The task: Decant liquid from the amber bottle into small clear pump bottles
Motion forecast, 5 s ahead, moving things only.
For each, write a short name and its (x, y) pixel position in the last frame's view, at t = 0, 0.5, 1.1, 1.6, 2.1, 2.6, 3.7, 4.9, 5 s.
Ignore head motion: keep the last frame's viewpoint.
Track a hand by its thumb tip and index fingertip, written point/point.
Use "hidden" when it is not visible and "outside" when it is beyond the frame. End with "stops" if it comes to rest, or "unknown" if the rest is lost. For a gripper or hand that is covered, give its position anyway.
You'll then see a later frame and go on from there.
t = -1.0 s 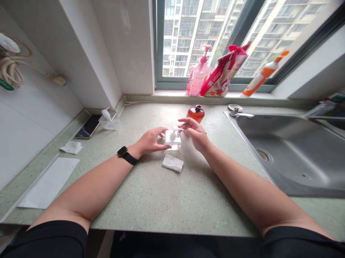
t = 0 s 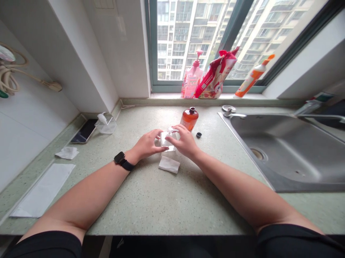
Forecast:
clear square pump bottle: (168, 141) (173, 137) (226, 107) (222, 122) (218, 123) (215, 123) stops
clear square pump bottle: (107, 126) (107, 126) (107, 126) (107, 126) (107, 126) hidden (165, 140) (163, 140) (163, 138)
white pump head with tube: (102, 118) (102, 118) (102, 118) (102, 118) (102, 118) hidden (168, 133) stops
left hand: (169, 149)/(165, 136) (139, 108)/(151, 120) (157, 140)/(159, 138) (160, 142)/(161, 140) (137, 127)/(140, 121) (115, 122)/(104, 112) (171, 150)/(168, 128) (170, 149)/(164, 125) (169, 147)/(162, 124)
right hand: (165, 137)/(168, 134) (168, 130)/(170, 127) (221, 96)/(219, 96) (218, 113)/(220, 112) unknown

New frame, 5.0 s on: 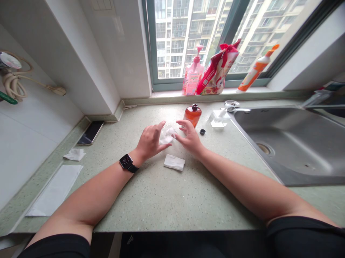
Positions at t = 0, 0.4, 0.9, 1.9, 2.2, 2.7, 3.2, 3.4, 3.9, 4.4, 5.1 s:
clear square pump bottle: (167, 136) (167, 138) (166, 136) (167, 138) (164, 135) (161, 131) (161, 131) (163, 132) (167, 134) stops
white pump head with tube: (172, 130) (173, 133) (171, 131) (174, 134) (177, 129) (181, 123) (184, 123) (186, 126) (216, 113) (219, 128) (216, 132)
left hand: (173, 145)/(166, 122) (174, 148)/(168, 124) (173, 146)/(165, 122) (174, 147)/(168, 123) (168, 141)/(164, 120) (164, 137)/(159, 117) (166, 138)/(159, 118) (168, 139)/(160, 118) (169, 142)/(164, 120) stops
right hand: (172, 135)/(175, 124) (168, 141)/(170, 133) (171, 136)/(172, 131) (168, 139)/(169, 133) (173, 134)/(173, 127) (180, 126)/(178, 119) (183, 128)/(182, 124) (184, 130)/(183, 127) (202, 119)/(202, 116) (219, 134)/(216, 131) (218, 138)/(218, 132)

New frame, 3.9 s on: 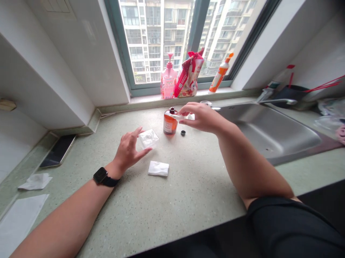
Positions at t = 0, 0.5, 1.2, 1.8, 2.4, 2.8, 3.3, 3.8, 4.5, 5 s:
white pump head with tube: (187, 117) (196, 129) (194, 132) (193, 136) stops
amber bottle: (170, 122) (170, 122) (170, 122) (170, 122) (168, 123) (166, 123) (161, 124) stops
left hand: (151, 148)/(142, 127) (150, 149)/(143, 128) (150, 149)/(144, 128) (152, 151)/(145, 129) (152, 154)/(147, 131) (153, 156)/(148, 131) (152, 153)/(147, 139) (153, 152)/(145, 138) (157, 153)/(147, 138) (157, 153)/(146, 138)
right hand: (179, 122)/(179, 119) (198, 134)/(195, 131) (197, 137)/(197, 132) (185, 129)/(185, 123) (169, 130)/(170, 116) (167, 130)/(170, 118) (164, 132)/(168, 117) (167, 130)/(166, 118) (169, 131)/(163, 119) (170, 129)/(164, 119)

